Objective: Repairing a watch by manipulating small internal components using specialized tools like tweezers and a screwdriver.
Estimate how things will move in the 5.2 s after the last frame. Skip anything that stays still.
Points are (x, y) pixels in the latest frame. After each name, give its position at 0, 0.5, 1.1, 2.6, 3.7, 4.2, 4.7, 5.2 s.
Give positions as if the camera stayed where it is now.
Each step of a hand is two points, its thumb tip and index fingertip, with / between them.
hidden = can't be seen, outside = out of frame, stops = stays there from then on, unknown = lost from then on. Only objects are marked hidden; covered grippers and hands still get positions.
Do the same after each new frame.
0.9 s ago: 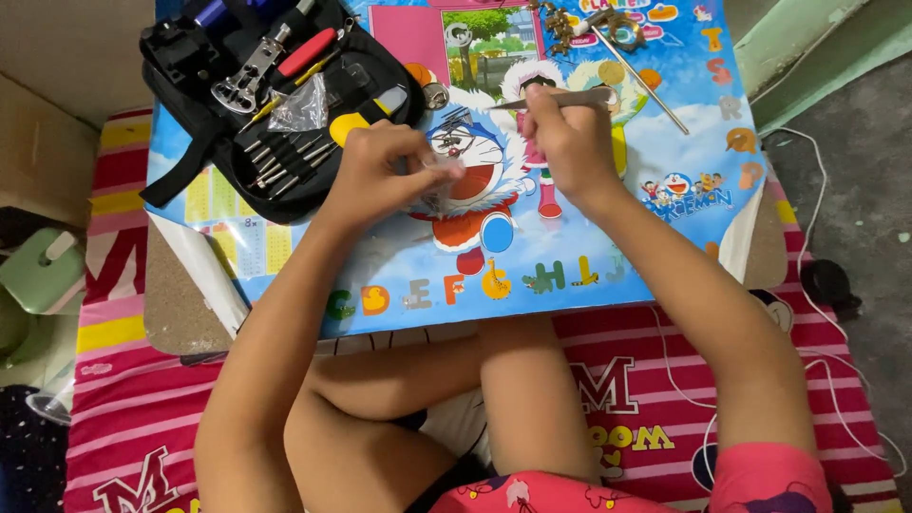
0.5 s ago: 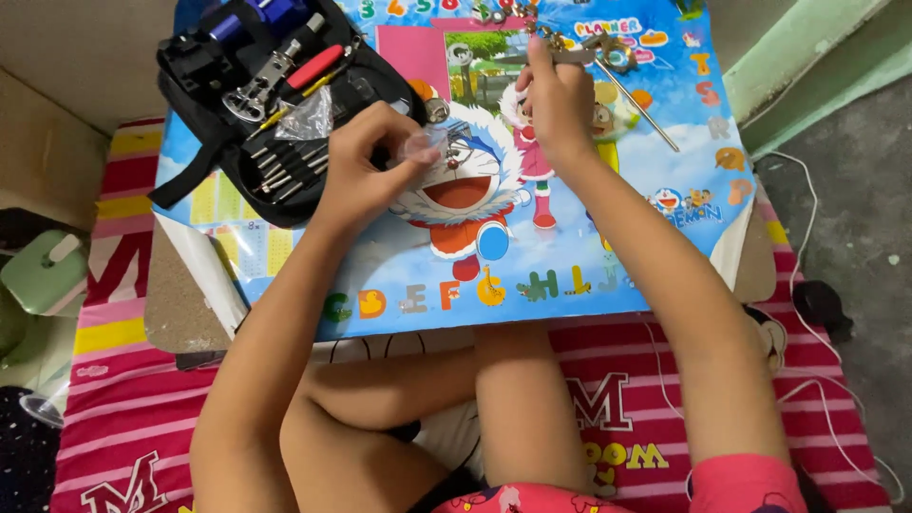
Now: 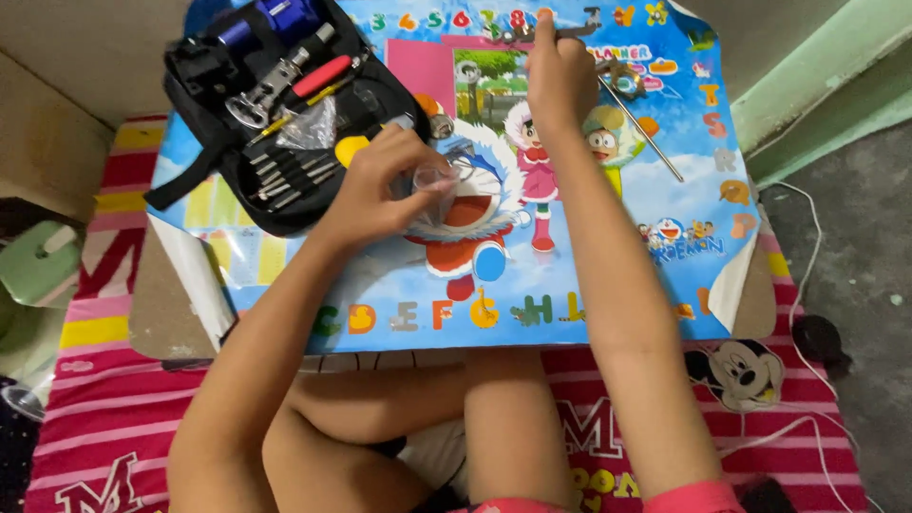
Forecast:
metal tweezers: (559, 33) (538, 57) (511, 87) (521, 99) (507, 126) stops
left hand: (452, 183)/(450, 179) (447, 182)/(443, 177) (443, 181)/(442, 184) (434, 165)/(421, 186) (433, 169)/(408, 186) stops
right hand: (549, 17)/(520, 74) (540, 54)/(523, 87) (491, 85)/(499, 133) (505, 97)/(513, 120) (513, 114)/(526, 132) (512, 112)/(527, 125) (514, 113)/(523, 128) (514, 119)/(529, 139)

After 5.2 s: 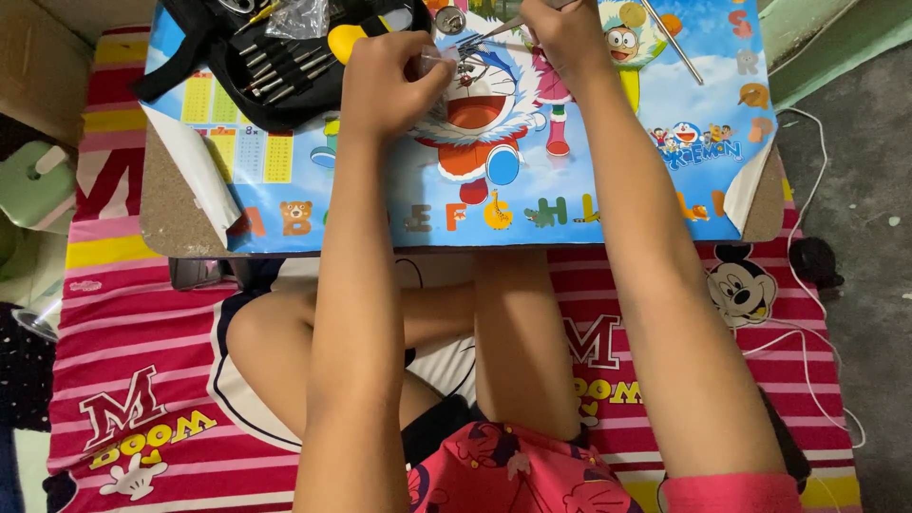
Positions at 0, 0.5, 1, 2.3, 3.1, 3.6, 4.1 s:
metal tweezers: (519, 20) (519, 17) hidden (544, 23) (547, 10) (538, 30) (542, 29)
left hand: (449, 62)/(423, 82) (451, 69)/(417, 81) (454, 68)/(420, 81) (454, 75)/(418, 84) stops
right hand: (530, 13)/(546, 35) (535, 16)/(547, 39) outside/(549, 22) (537, 34)/(529, 27) (550, 16)/(566, 14) (540, 39)/(533, 33) (541, 33)/(550, 37)

